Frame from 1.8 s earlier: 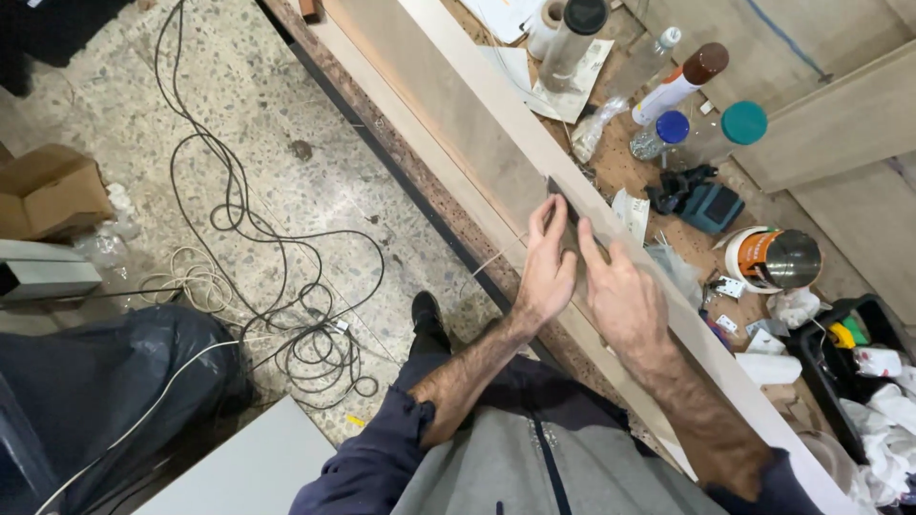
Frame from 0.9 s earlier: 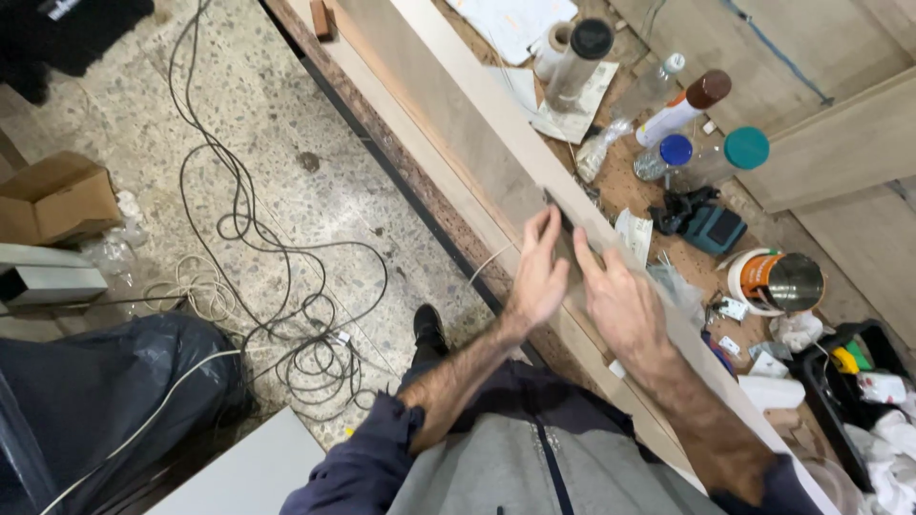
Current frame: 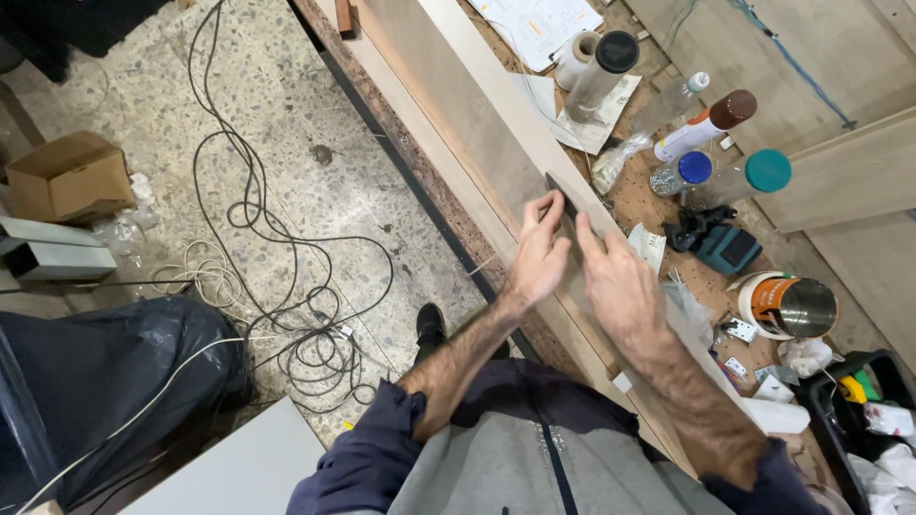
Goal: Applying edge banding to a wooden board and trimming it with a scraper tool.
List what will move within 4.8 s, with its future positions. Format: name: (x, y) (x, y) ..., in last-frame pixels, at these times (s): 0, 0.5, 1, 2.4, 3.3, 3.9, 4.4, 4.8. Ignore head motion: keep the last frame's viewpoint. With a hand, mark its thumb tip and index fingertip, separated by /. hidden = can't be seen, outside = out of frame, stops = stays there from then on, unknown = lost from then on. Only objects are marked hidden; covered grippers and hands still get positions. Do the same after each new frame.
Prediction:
metal scraper: (567, 203) (562, 203) (556, 184) (521, 144) (509, 124) (515, 129) (487, 103) (474, 98)
left hand: (562, 246)/(558, 195) (558, 243)/(551, 190) (554, 229)/(547, 175) (521, 195)/(517, 145) (506, 158)/(501, 113) (504, 159)/(500, 113) (487, 137)/(480, 96) (475, 134)/(470, 92)
right hand: (593, 263)/(585, 219) (591, 262)/(579, 212) (578, 242)/(571, 199) (552, 207)/(540, 167) (535, 179)/(525, 136) (531, 171)/(522, 127) (513, 155)/(501, 108) (500, 154)/(489, 106)

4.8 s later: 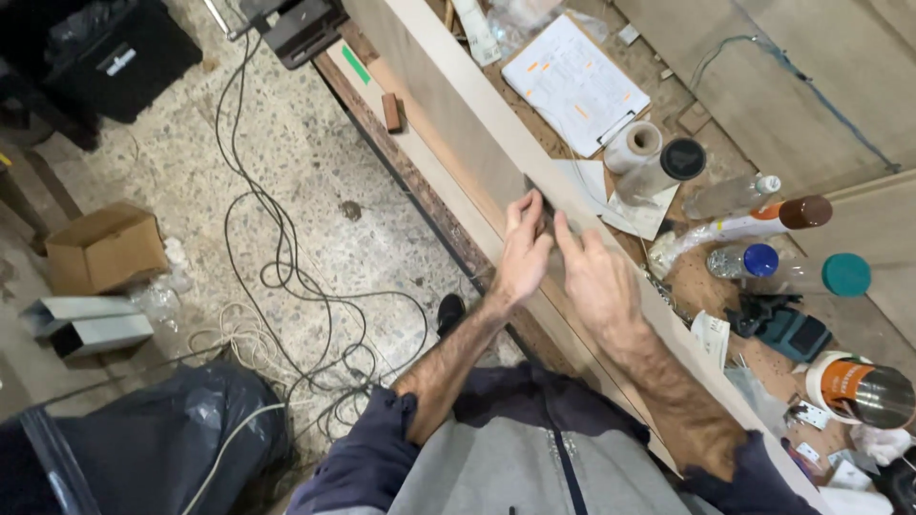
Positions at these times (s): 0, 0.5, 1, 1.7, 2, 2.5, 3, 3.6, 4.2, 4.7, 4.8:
metal scraper: (547, 207) (538, 206) (529, 180) (509, 161) (509, 151) (486, 135) (481, 127) (461, 105) (437, 69) stops
left hand: (549, 242)/(538, 195) (532, 240)/(524, 188) (527, 223)/(520, 173) (511, 203)/(503, 154) (505, 190)/(497, 143) (486, 172)/(479, 128) (473, 158)/(467, 115) (461, 141)/(455, 99) (438, 110)/(434, 72) (431, 100)/(425, 57) (429, 95)/(424, 52)
right hand: (579, 266)/(566, 219) (559, 257)/(549, 210) (549, 235)/(540, 195) (540, 216)/(525, 173) (530, 202)/(518, 161) (513, 186)/(498, 143) (500, 170)/(485, 126) (477, 148)/(467, 109) (459, 119)/(446, 79) (450, 104)/(440, 68) (448, 100)/(438, 63)

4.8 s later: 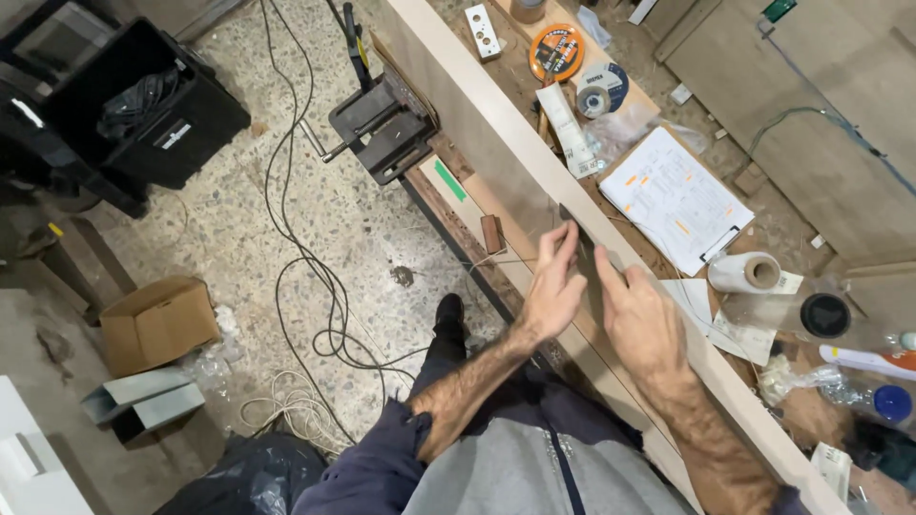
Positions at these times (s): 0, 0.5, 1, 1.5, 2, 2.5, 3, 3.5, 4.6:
metal scraper: (584, 239) (600, 272) (633, 325) (691, 386) (708, 397) (706, 387) (691, 364) (680, 350) (651, 310)
left hand: (575, 270)/(566, 218) (583, 316)/(584, 254) (616, 385)/(622, 316) (676, 453)/(682, 379) (696, 452)/(696, 380) (694, 439)/(695, 368) (684, 415)/(682, 345) (671, 393)/(661, 324) (640, 343)/(625, 281)
right hand: (603, 284)/(593, 246) (617, 331)/(611, 286) (649, 388)/(645, 346) (707, 453)/(704, 411) (721, 463)/(720, 418) (721, 450)/(720, 408) (706, 426)/(709, 387) (689, 408)/(691, 367) (662, 373)/(662, 328)

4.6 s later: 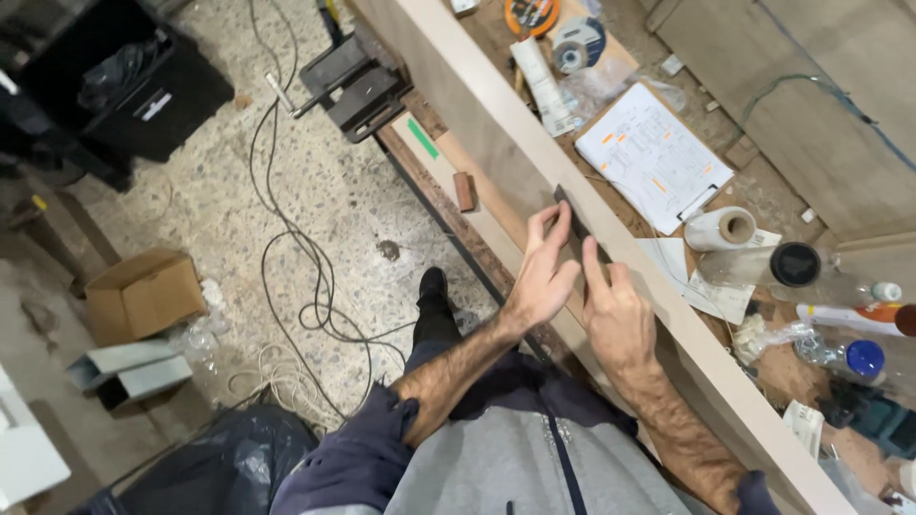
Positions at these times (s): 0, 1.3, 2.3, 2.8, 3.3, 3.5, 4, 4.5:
metal scraper: (578, 225) (541, 186) (526, 158) (520, 157) (513, 150) (504, 134) (495, 121) (493, 119)
left hand: (567, 257)/(555, 199) (536, 218)/(530, 168) (529, 206)/(518, 151) (519, 191)/(513, 142) (508, 186)/(504, 137) (504, 181)/(500, 132) (492, 167)/(493, 118) (482, 154)/(484, 108)
right hand: (590, 286)/(586, 239) (561, 241)/(554, 198) (541, 218)/(537, 168) (542, 211)/(530, 166) (531, 200)/(518, 155) (525, 191)/(515, 148) (514, 179)/(506, 133) (503, 171)/(497, 125)

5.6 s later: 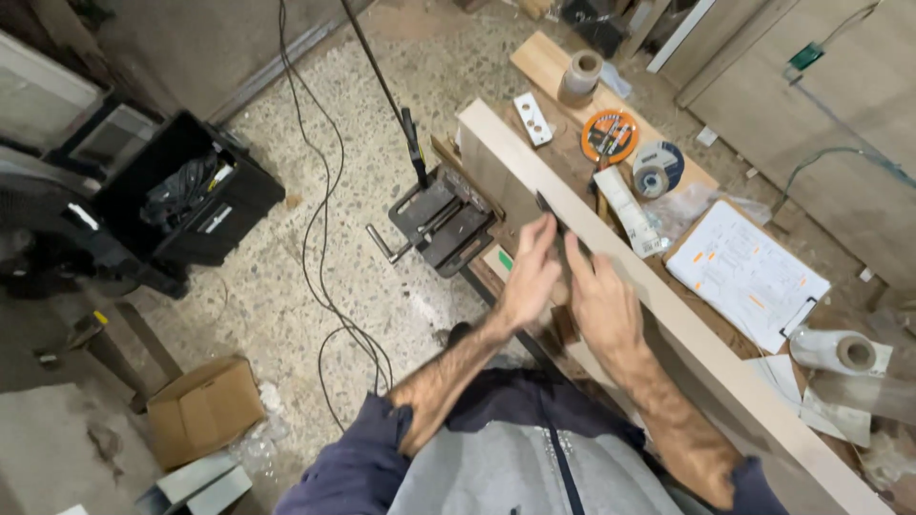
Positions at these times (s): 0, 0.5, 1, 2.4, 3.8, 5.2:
metal scraper: (560, 225) (542, 201) (532, 189) (487, 202) (389, 189) (414, 126)
left hand: (554, 257)/(550, 213) (541, 239)/(536, 197) (528, 218)/(523, 179) (456, 185)/(462, 160) (386, 160)/(404, 157) (401, 135)/(435, 126)
right hand: (577, 270)/(569, 233) (561, 247)/(552, 210) (550, 233)/(543, 200) (506, 245)/(502, 215) (357, 209)/(394, 203) (358, 136)/(398, 124)

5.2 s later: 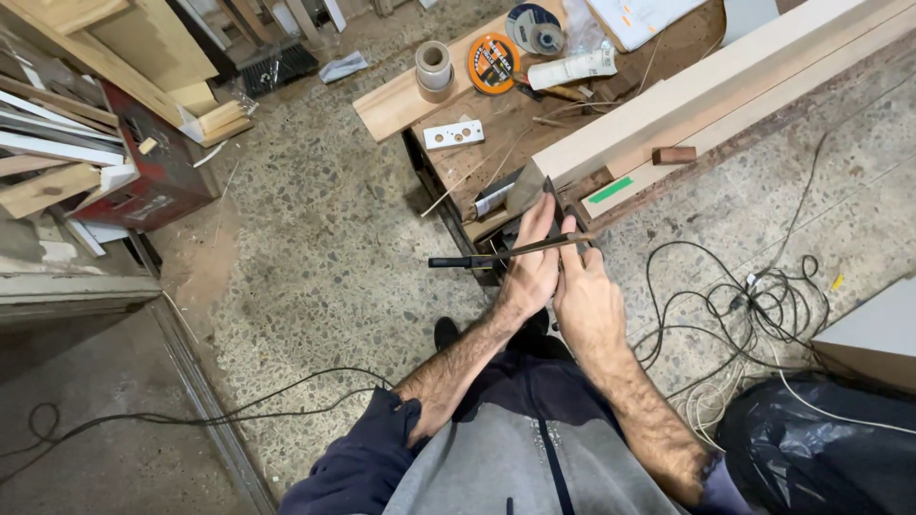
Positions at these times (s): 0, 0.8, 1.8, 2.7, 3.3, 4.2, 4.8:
metal scraper: (557, 209) (546, 226) (554, 217) (637, 234) (749, 257) outside outside
left hand: (555, 227)/(545, 192) (549, 232)/(534, 195) (527, 234)/(521, 201) (516, 185)/(510, 185) (464, 184)/(460, 186) (756, 16)/(730, 5) outside
right hand: (564, 269)/(566, 221) (566, 276)/(562, 243) (584, 275)/(557, 224) (638, 287)/(641, 248) (751, 308)/(757, 274) outside outside

